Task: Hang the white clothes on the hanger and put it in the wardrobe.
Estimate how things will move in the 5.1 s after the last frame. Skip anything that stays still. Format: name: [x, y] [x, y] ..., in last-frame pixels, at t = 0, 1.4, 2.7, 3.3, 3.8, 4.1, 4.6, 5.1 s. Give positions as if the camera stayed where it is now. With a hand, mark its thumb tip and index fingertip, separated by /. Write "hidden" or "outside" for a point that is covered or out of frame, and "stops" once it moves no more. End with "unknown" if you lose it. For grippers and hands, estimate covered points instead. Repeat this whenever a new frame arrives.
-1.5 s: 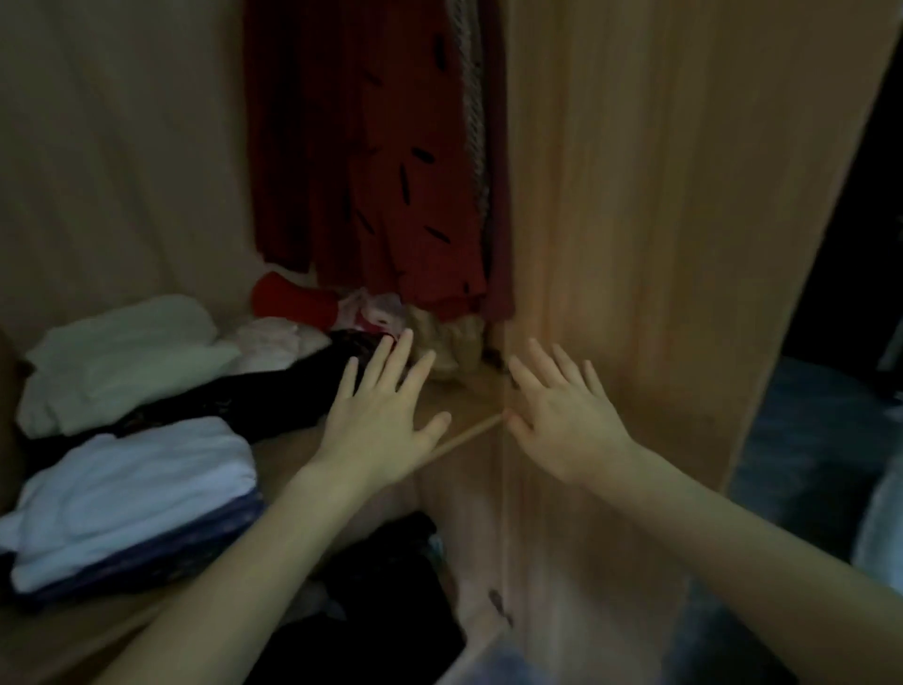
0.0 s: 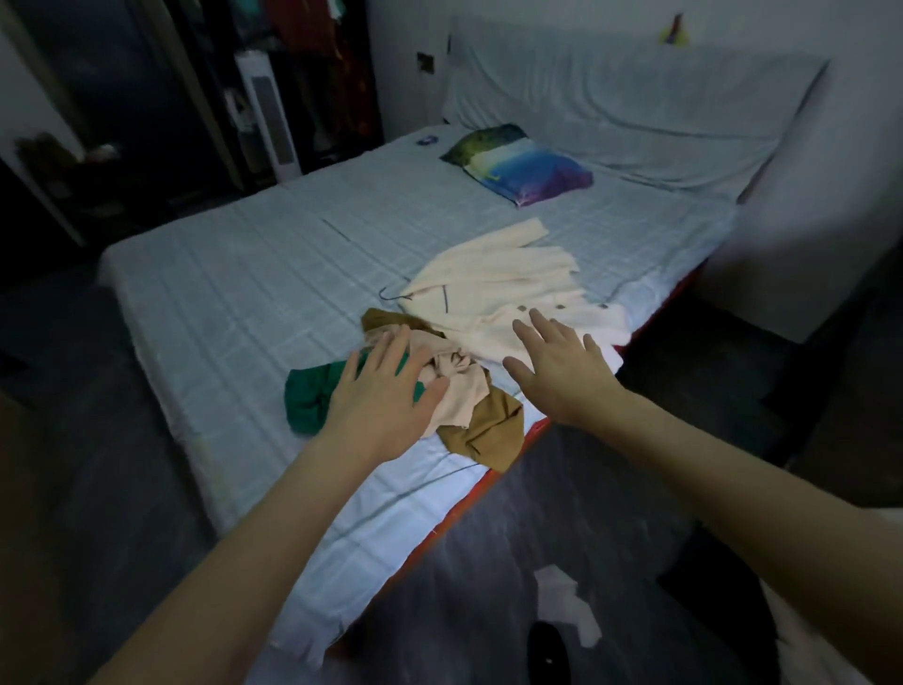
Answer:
white coat: [501, 294] [501, 294] [479, 284] [485, 279] [513, 259] [534, 224] [580, 180] [557, 116]
purple hanger: [402, 295] [402, 295] [402, 295] [411, 280] [480, 222] [508, 188] [571, 126] [495, 69]
left hand: [441, 376]/[428, 337] [469, 207]/[451, 201] [423, 309]/[406, 310] [430, 304]/[422, 309] [474, 264]/[471, 257] [493, 205]/[489, 190] [545, 138]/[531, 146] [492, 89]/[481, 82]
right hand: [507, 355]/[517, 317] [510, 195]/[503, 178] [441, 268]/[427, 268] [436, 272]/[434, 276] [484, 244]/[482, 241] [526, 201]/[514, 200] [580, 154]/[578, 141] [541, 101]/[530, 91]

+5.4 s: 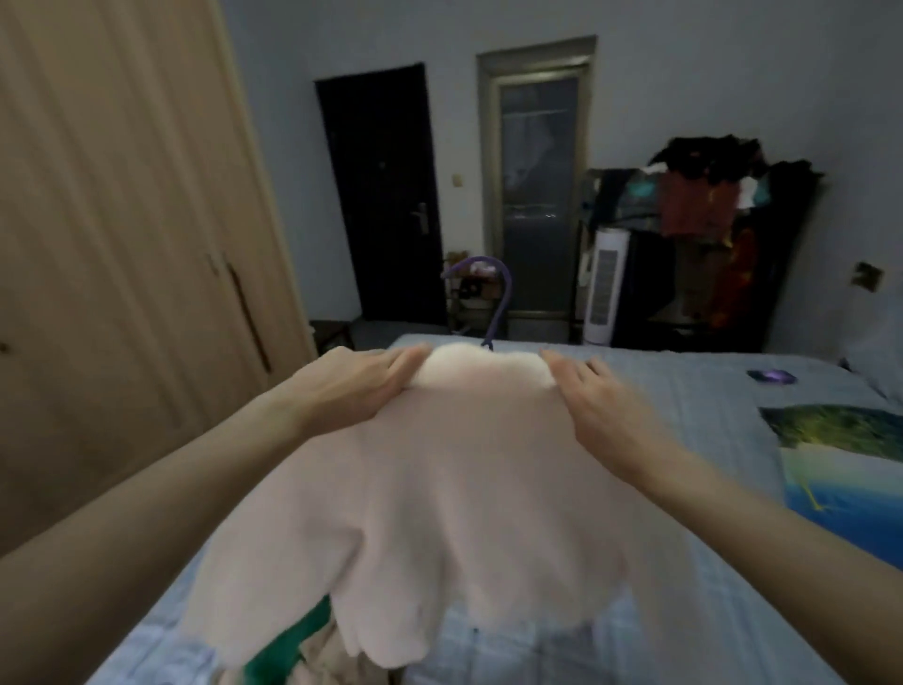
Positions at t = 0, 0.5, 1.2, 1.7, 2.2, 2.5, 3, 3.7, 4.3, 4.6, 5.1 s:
white coat: [459, 501] [55, 549] hidden hidden outside outside outside outside outside outside outside
purple hanger: [495, 323] [1, 258] hidden hidden outside outside outside outside outside outside outside
left hand: [397, 376]/[431, 343] outside unknown
right hand: [582, 396]/[552, 354] [262, 351]/[219, 305] outside outside outside outside outside outside outside outside outside

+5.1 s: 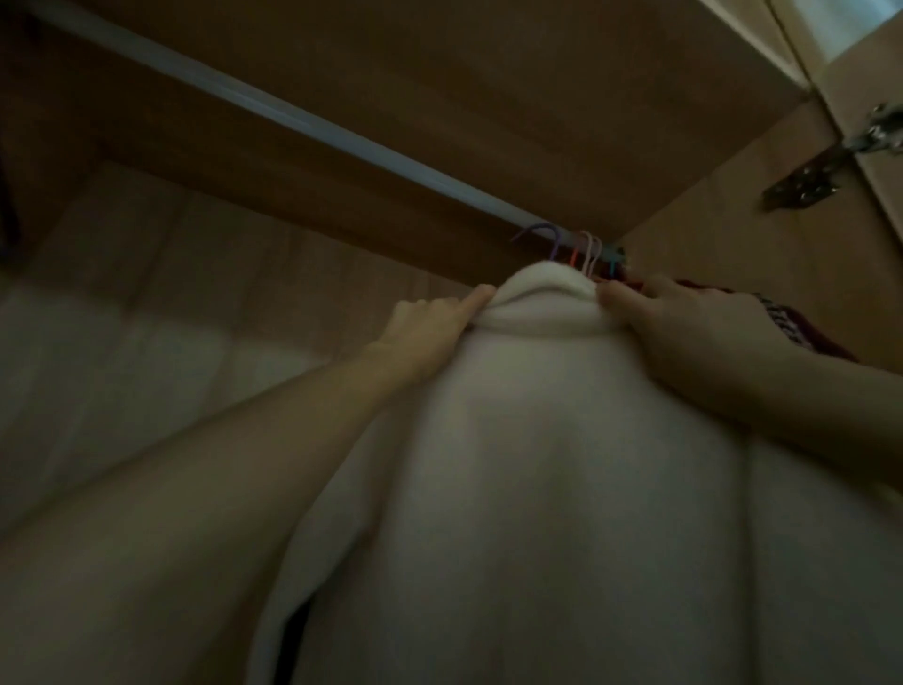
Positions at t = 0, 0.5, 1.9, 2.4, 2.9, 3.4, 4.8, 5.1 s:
white coat: [543, 494] [636, 429] [646, 536] [688, 603] outside stops
purple hanger: [555, 249] [585, 208] [577, 250] [577, 250] hidden hidden hidden hidden
left hand: [467, 324]/[492, 285] [553, 278]/[535, 257] [559, 551]/[538, 482] outside/[568, 606] outside unknown
right hand: [619, 320]/[597, 288] [658, 232]/[649, 232] [578, 430]/[602, 350] [643, 611]/[651, 509] outside unknown

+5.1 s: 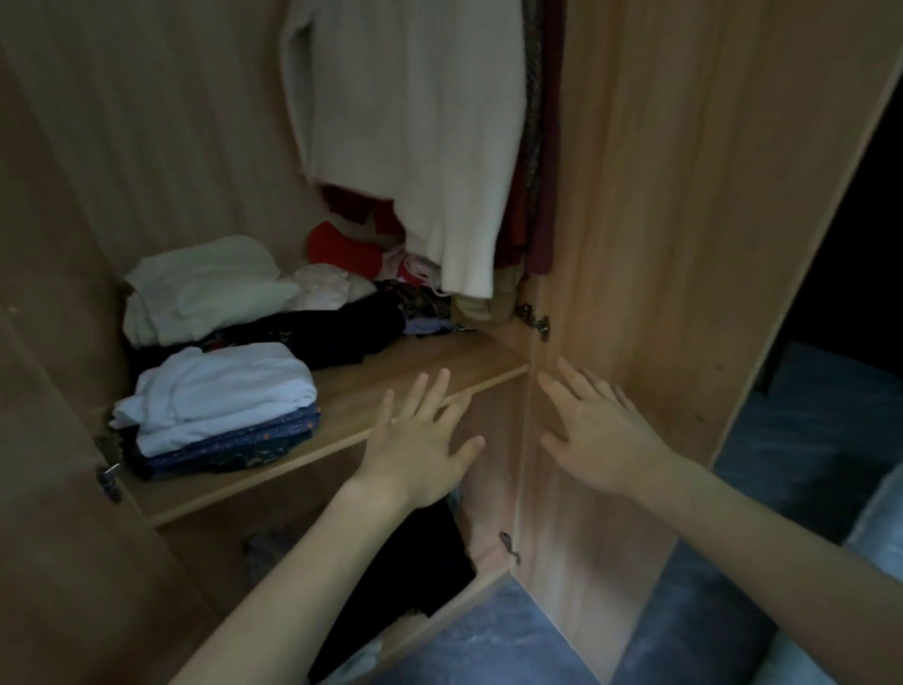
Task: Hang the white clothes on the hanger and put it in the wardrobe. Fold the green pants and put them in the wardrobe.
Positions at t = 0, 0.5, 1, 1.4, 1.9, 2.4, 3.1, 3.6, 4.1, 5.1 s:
left hand: [482, 433]/[470, 383] [769, 526]/[741, 459] outside outside outside outside outside outside outside unknown
right hand: [537, 424]/[539, 364] [830, 536]/[834, 462] outside unknown

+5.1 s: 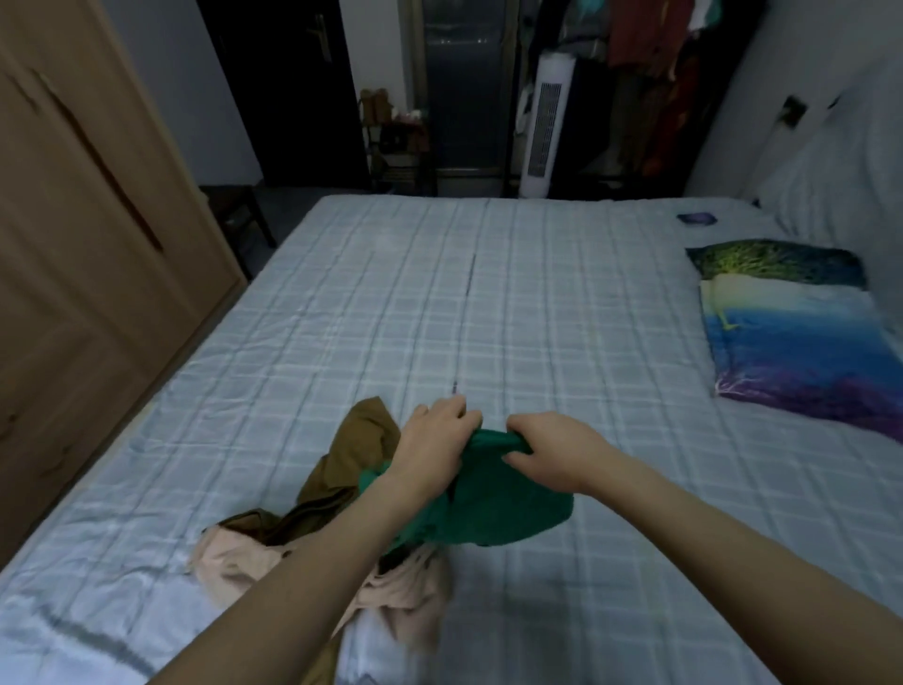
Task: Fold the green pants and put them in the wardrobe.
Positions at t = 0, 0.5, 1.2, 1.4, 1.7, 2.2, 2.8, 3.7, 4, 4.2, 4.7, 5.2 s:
green pants: [487, 497] [645, 456] [664, 394] [645, 401] [664, 442] [649, 442] [664, 431] [684, 460] [667, 479] [643, 480] [585, 474] [622, 114]
left hand: [455, 441]/[469, 428] [553, 403]/[573, 378] [561, 323]/[552, 319] [556, 347]/[513, 331] [525, 346]/[495, 339] [591, 333]/[597, 325] [623, 392]/[637, 400] [522, 422]/[533, 426] [563, 414]/[565, 421] [522, 409]/[541, 403] [462, 395]/[472, 407] [528, 3]/outside
right hand: [502, 450]/[518, 448] [670, 365]/[685, 361] [788, 324]/[789, 327] [754, 386]/[792, 372] [762, 391]/[775, 396] [709, 355]/[697, 360] [766, 357]/[759, 362] [741, 367]/[720, 394] [772, 413]/[760, 423] [791, 427]/[768, 425] [709, 439]/[712, 444] outside

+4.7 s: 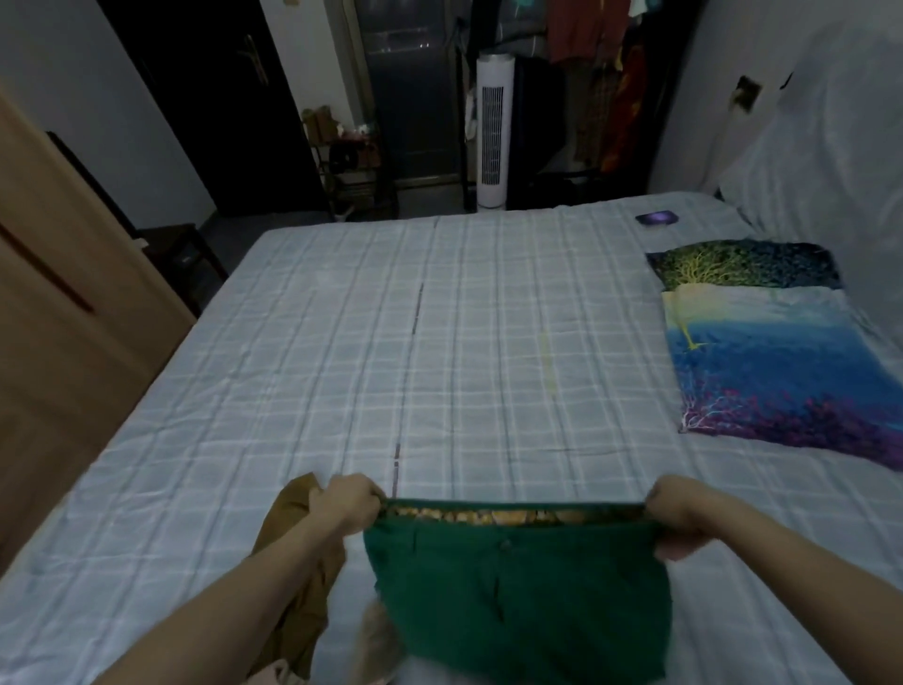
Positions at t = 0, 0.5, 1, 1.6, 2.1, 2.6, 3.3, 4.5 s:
green pants: [519, 586] [524, 137] [538, 197] [515, 473] [522, 536] [527, 596] [525, 498] [537, 528]
left hand: [364, 506]/[382, 515] [383, 33]/[410, 14] [388, 248]/[405, 209] [429, 585]/[458, 543] outside/[437, 653] [487, 677]/[473, 660] [538, 416]/[539, 398] [481, 498]/[482, 474]
right hand: [655, 540]/[662, 543] outside [684, 211]/[684, 187] [642, 587]/[610, 543] [674, 681]/[650, 621] outside [564, 393]/[582, 397] [625, 475]/[634, 476]

